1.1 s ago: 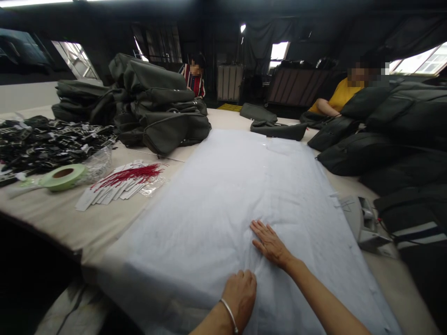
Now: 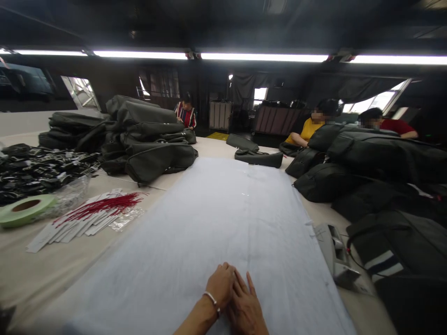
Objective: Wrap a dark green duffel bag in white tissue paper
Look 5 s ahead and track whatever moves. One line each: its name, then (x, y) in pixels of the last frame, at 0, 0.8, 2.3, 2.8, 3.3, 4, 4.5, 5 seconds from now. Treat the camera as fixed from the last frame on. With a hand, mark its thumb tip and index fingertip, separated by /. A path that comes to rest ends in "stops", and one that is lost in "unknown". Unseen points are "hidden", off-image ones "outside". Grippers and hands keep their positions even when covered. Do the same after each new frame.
white tissue paper sheet: (223, 237) (229, 235) (228, 239) (231, 235) (229, 228) (220, 219) (211, 216) (213, 213)
left hand: (231, 276)/(236, 275) (224, 285)/(232, 270) (226, 287)/(233, 275) (229, 290)/(237, 274) (230, 289)/(237, 275) (214, 255)/(213, 232) (208, 245)/(205, 224) (204, 234)/(202, 216)
right hand: (227, 297)/(223, 277) (239, 309)/(242, 284) (354, 285)/(359, 291) (239, 246)/(243, 252) (238, 250)/(247, 249) (234, 229)/(240, 218) (223, 223)/(228, 211) (217, 217)/(223, 207)

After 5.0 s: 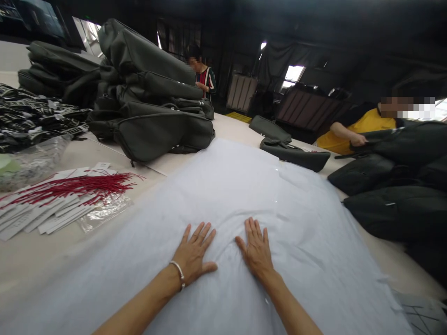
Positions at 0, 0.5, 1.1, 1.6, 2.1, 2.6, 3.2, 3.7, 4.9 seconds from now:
white tissue paper sheet: (234, 233) (231, 226) (242, 242) (249, 264) (270, 302) (274, 325) (250, 289) (247, 281) (252, 303)
left hand: (217, 265)/(215, 231) (210, 270)/(211, 233) (241, 236)/(236, 211) outside/(253, 284) unknown
right hand: (238, 237)/(247, 221) (235, 247)/(244, 226) (266, 244)/(270, 224) outside/(315, 297) outside outside outside outside unknown

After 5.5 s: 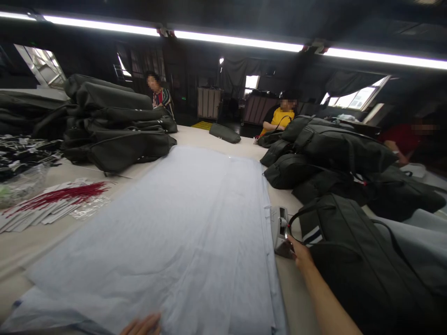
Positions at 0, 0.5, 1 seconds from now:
right hand: (287, 234)/(287, 239) (290, 263)/(294, 266) (183, 275)/(187, 268)

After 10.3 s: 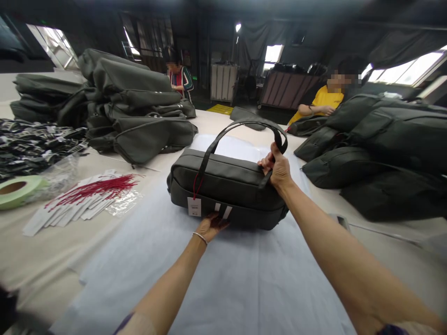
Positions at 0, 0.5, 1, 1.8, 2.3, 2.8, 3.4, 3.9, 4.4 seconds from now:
dark green duffel bag with white stripes: (227, 189) (238, 199) (234, 201) (219, 192) (220, 196) (209, 202) (216, 196) (229, 196) (229, 196)
left hand: (219, 215)/(215, 212) (219, 220)/(218, 215) (219, 220)/(218, 213) (209, 216)/(206, 214) (210, 220)/(207, 218) (237, 174)/(233, 151) (206, 186)/(229, 193) unknown
right hand: (280, 142)/(275, 160) (266, 151)/(267, 166) (261, 153)/(262, 168) (258, 149)/(259, 165) (253, 154)/(255, 159) (257, 175)/(255, 153) (253, 148)/(252, 160) (236, 168)/(240, 171) (241, 157)/(243, 157)

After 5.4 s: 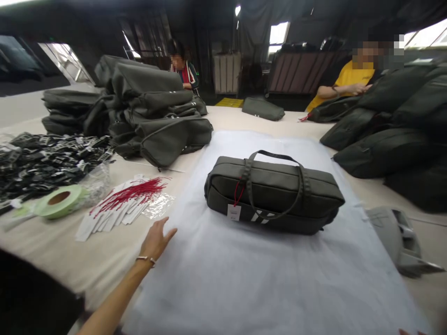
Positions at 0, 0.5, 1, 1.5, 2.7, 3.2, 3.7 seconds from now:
left hand: (177, 225)/(171, 216) (178, 220)/(175, 216) outside outside unknown

